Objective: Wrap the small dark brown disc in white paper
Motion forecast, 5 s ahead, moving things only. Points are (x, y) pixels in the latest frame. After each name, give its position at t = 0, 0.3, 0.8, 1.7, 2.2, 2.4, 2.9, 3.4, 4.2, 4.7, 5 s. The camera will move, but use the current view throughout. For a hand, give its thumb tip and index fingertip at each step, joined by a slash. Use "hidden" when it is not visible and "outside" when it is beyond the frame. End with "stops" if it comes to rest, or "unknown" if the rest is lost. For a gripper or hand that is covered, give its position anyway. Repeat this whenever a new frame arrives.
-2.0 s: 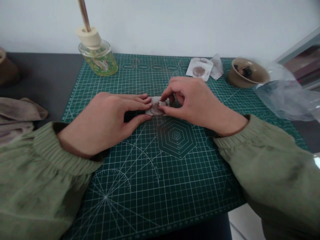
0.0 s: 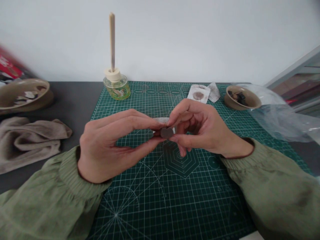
small dark brown disc: (167, 133) (167, 133) (166, 133) (167, 126) (167, 126) (166, 129) (162, 126) (169, 126) (165, 123) (164, 128) (164, 128)
right hand: (170, 161)/(171, 126) (169, 160)/(171, 127) (169, 158)/(171, 127) (166, 129)/(166, 126) (165, 130)/(168, 128) (164, 131)/(167, 130) (162, 129)/(166, 129) (161, 130)/(165, 129) (162, 141)/(168, 121) (164, 149)/(165, 124) (164, 152)/(166, 124)

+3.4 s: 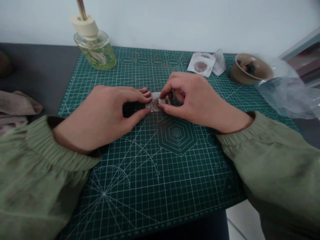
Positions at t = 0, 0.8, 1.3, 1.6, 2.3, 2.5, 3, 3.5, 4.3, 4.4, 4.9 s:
small dark brown disc: (162, 101) (154, 89) (152, 95) (152, 94) (153, 96) (153, 96) (153, 96) (153, 96) (151, 97) (151, 96) (161, 95)
left hand: (147, 110)/(151, 102) (151, 98)/(150, 89) (148, 98)/(147, 91) (148, 97)/(147, 93) (148, 99)/(151, 94) (148, 100)/(154, 95) (148, 100)/(155, 93) (148, 100)/(155, 92) (147, 99)/(153, 91) (147, 99)/(152, 93) (145, 106)/(153, 91)
right hand: (153, 107)/(157, 105) (150, 112)/(157, 85) (152, 122)/(153, 88) (152, 124)/(154, 87) (153, 127)/(156, 89) (150, 125)/(153, 90) (152, 126)/(154, 91) (156, 130)/(152, 90) (153, 126)/(149, 89) (154, 126)/(150, 90) (154, 103)/(157, 96)

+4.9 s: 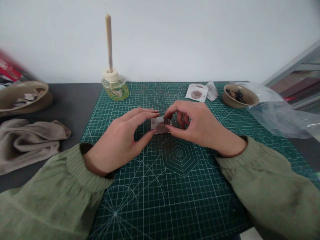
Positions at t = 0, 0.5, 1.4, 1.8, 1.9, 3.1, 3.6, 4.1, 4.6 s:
small dark brown disc: (167, 121) (165, 124) (161, 125) (162, 129) (166, 123) (166, 124) (165, 125) (163, 127) (163, 128)
left hand: (154, 130)/(161, 118) (156, 133)/(160, 125) stops
right hand: (161, 128)/(164, 122) (164, 126)/(165, 124) (164, 127)/(163, 127) (162, 130)/(162, 129) (162, 127)/(162, 127) (163, 127)/(164, 127) (160, 130)/(161, 126) (162, 148)/(163, 123) (163, 149)/(164, 124)

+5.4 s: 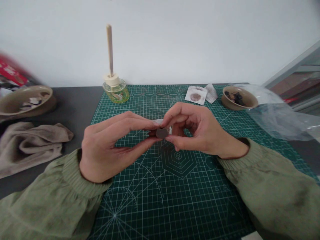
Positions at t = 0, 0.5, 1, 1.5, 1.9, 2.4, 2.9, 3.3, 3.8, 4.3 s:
left hand: (158, 135)/(160, 131) (158, 136)/(160, 131) (158, 137)/(159, 132) (156, 135)/(162, 131) (158, 134)/(161, 132) (159, 135)/(161, 132) (152, 135)/(159, 126) (153, 136)/(159, 127) stops
right hand: (161, 153)/(163, 129) (160, 154)/(162, 130) (159, 156)/(162, 130) (164, 126)/(164, 124) (163, 133)/(165, 127) (162, 156)/(163, 128) (161, 133)/(159, 128) (164, 131)/(160, 127) (162, 130)/(162, 128) (160, 133)/(161, 131)

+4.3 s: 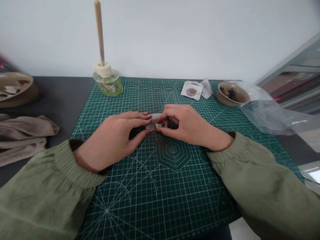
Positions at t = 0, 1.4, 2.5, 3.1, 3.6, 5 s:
small dark brown disc: (158, 125) (155, 116) (155, 124) (155, 124) (154, 125) (161, 111)
left hand: (149, 129)/(154, 122) (152, 122)/(151, 113) (153, 125)/(152, 123) (152, 126)/(151, 122) (151, 125)/(153, 122) (148, 121)/(149, 105)
right hand: (154, 127)/(155, 125) (151, 133)/(156, 114) (153, 145)/(155, 120) (155, 145)/(156, 120) (153, 142)/(156, 120) (158, 117)/(157, 114)

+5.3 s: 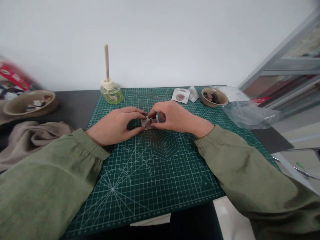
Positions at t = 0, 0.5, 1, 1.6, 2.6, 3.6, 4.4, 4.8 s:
small dark brown disc: (152, 121) (154, 122) (153, 122) (154, 122) (150, 125) (157, 121) (148, 116) (146, 119)
left hand: (145, 127)/(146, 122) (147, 129)/(150, 125) (149, 128)/(150, 122) (148, 127)/(149, 122) (148, 124)/(146, 122) (148, 127)/(148, 123) (144, 120)/(152, 109) (144, 120)/(149, 118)
right hand: (151, 124)/(149, 121) (151, 124)/(153, 122) (150, 126)/(153, 122) (152, 123)/(153, 123) (153, 125)/(152, 125) (153, 125)/(154, 124) (144, 130)/(149, 115) (147, 136)/(148, 116)

